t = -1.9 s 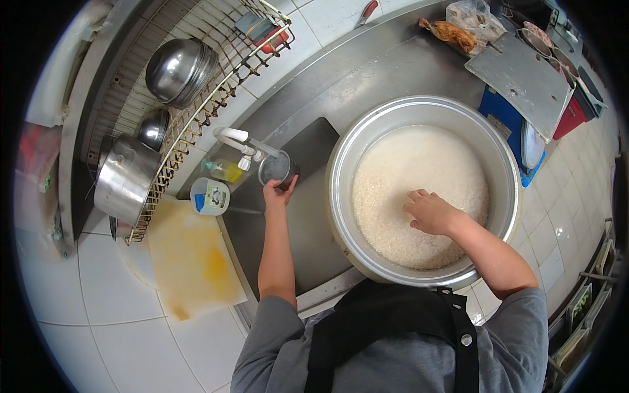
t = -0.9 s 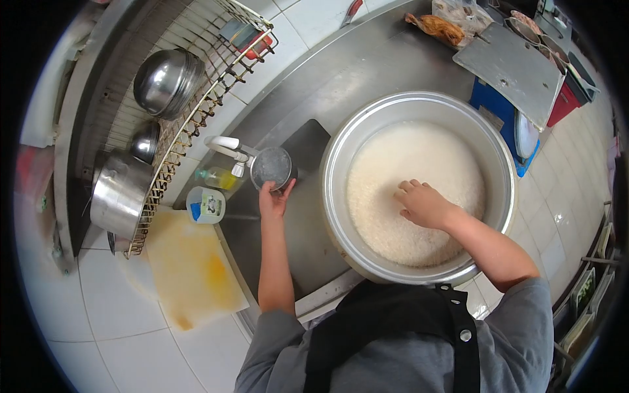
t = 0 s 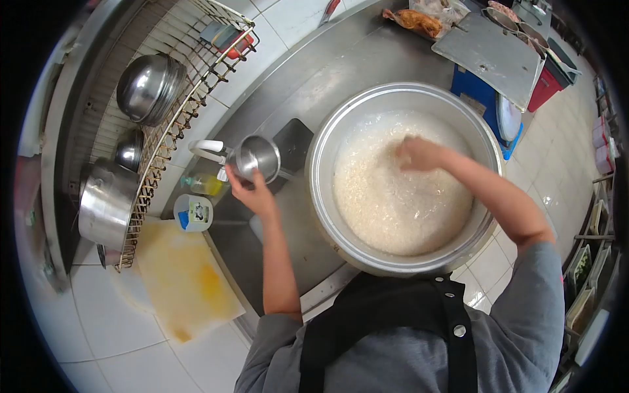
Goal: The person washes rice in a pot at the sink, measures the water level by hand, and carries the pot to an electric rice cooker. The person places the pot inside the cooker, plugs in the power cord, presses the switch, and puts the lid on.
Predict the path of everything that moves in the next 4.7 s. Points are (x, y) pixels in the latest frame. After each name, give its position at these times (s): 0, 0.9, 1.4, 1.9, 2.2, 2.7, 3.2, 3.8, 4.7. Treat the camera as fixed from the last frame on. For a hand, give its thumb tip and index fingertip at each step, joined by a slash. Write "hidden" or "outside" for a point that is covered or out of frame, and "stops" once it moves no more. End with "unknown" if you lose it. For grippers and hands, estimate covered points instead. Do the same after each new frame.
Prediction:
left hand: (259, 170)/(228, 165) (243, 172)/(253, 177) (241, 175)/(250, 178) (243, 175)/(251, 177) (242, 171)/(249, 173) (244, 175)/(252, 177) (246, 174)/(251, 176) (246, 176)/(251, 177) (252, 181)/(259, 180)
right hand: (403, 169)/(399, 157) (444, 187)/(428, 176) (455, 230)/(441, 226) (418, 153)/(408, 141) (357, 186)/(343, 166) (440, 163)/(438, 161) (364, 163)/(367, 163) (415, 213)/(415, 214) (360, 197)/(348, 196)

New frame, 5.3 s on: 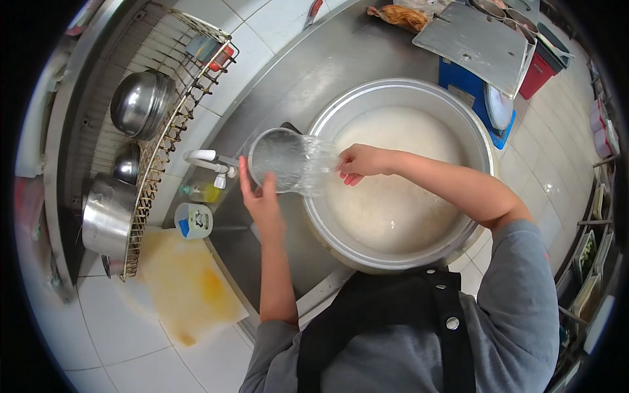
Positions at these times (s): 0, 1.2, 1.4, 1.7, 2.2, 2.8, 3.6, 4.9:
steel cup: (278, 160) (246, 169) (247, 166) (249, 165) (245, 167) (245, 170) (249, 174) (253, 177)
left hand: (270, 175)/(245, 162) (239, 175)/(247, 176) (238, 172)/(246, 174) (241, 172)/(250, 175) (239, 174)/(246, 177) (242, 177)/(248, 179) (250, 185)/(256, 186) (255, 189)/(261, 188)
right hand: (343, 170)/(339, 173) (456, 218)/(433, 225) (443, 187)/(426, 171) (423, 174)/(410, 159) (390, 210)/(383, 205) (402, 174)/(391, 167) (446, 118)/(450, 92) (444, 125)/(449, 94)

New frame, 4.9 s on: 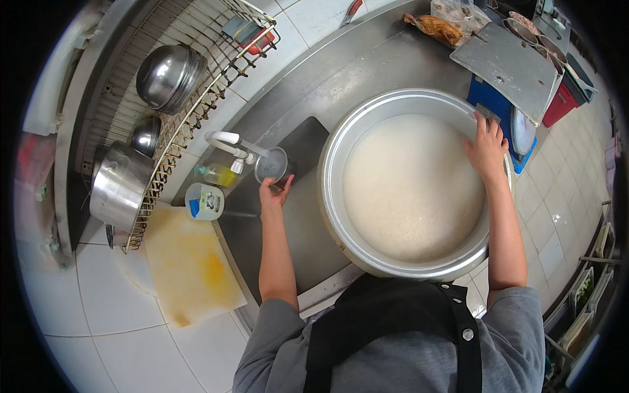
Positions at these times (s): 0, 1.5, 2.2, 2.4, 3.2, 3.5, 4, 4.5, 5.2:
steel cup: (273, 166) (318, 142) (265, 153) (265, 161) (267, 149) (263, 152) (263, 157) (264, 157) (270, 164)
left hand: (273, 178)/(279, 178) (315, 158)/(289, 130) (262, 164)/(241, 154) (261, 167)/(259, 165) (263, 154)/(268, 157) (259, 159)/(264, 160) (259, 164)/(265, 166) (265, 167)/(269, 169) (269, 174)/(274, 173)
right hand: (470, 143)/(479, 113) (471, 143)/(479, 113) (422, 137)/(422, 117) (382, 162)/(382, 139) (412, 214)/(386, 191) (437, 226)/(422, 222) (459, 190)/(453, 177) (460, 116)/(451, 92) (462, 119)/(450, 92)

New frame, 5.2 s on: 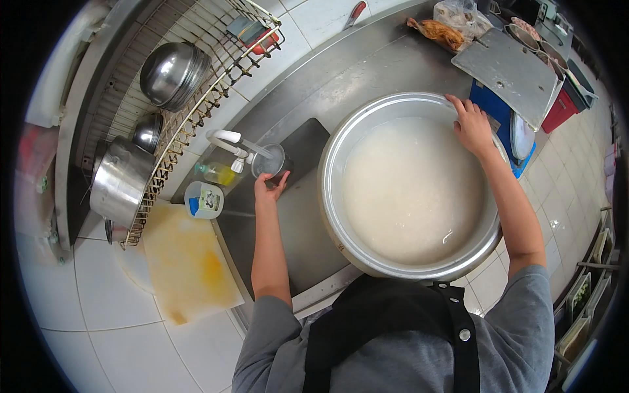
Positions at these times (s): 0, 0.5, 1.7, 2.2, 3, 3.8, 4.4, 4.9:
steel cup: (270, 164) (272, 164) (272, 168) (296, 147) (267, 166) (274, 167) stops
left hand: (269, 174)/(274, 173) (271, 176)/(275, 176) (271, 179)/(276, 177) (291, 163)/(275, 147) (265, 171)/(270, 172) (274, 176)/(278, 176) (275, 179)/(281, 179) (276, 179)/(282, 180)

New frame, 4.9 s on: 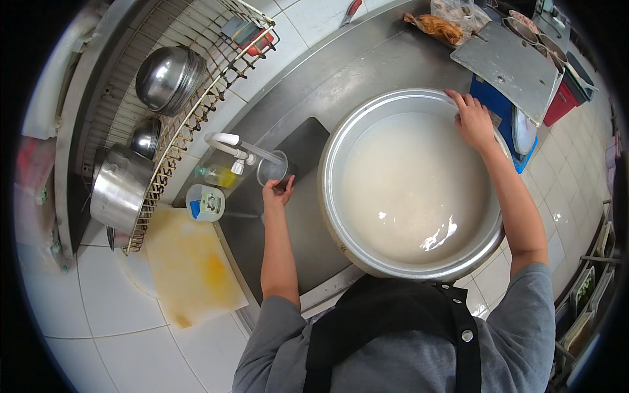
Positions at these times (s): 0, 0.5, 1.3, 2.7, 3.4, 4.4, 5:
steel cup: (275, 170) (277, 171) (280, 171) (280, 173) (282, 161) (165, 102) (171, 95)
left hand: (276, 180)/(282, 181) (278, 181)/(285, 182) (280, 182)/(286, 182) (282, 184)/(287, 181) (280, 175)/(283, 173) (202, 116)/(151, 106) (230, 172)/(233, 174)

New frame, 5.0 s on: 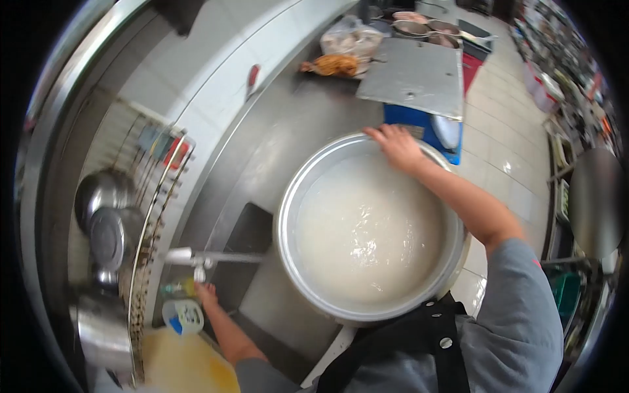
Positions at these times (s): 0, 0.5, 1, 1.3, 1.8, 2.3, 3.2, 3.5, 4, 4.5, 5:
large metal rice pot: (370, 228) (370, 228) (369, 230) (369, 230) (391, 242) (415, 252) (500, 233) (530, 216) (540, 180) (549, 145) (545, 111)
left hand: (194, 280)/(197, 281) (212, 268)/(206, 267) (290, 218)/(278, 226) (295, 225)/(273, 235) (315, 243)/(303, 252) (339, 252)/(333, 250) (479, 191)/(465, 188) (519, 170)/(508, 168) (535, 127)/(526, 127) (539, 93)/(534, 95) (534, 68)/(528, 70)
right hand: (389, 150)/(367, 129) (380, 149)/(368, 129) (364, 134)/(374, 137) (369, 139)/(378, 140) (409, 158)/(419, 147) (459, 185)/(462, 172) (554, 206)/(552, 207) (574, 192)/(572, 195) (577, 166)/(577, 173) (580, 132)/(580, 142) (567, 100)/(568, 107)

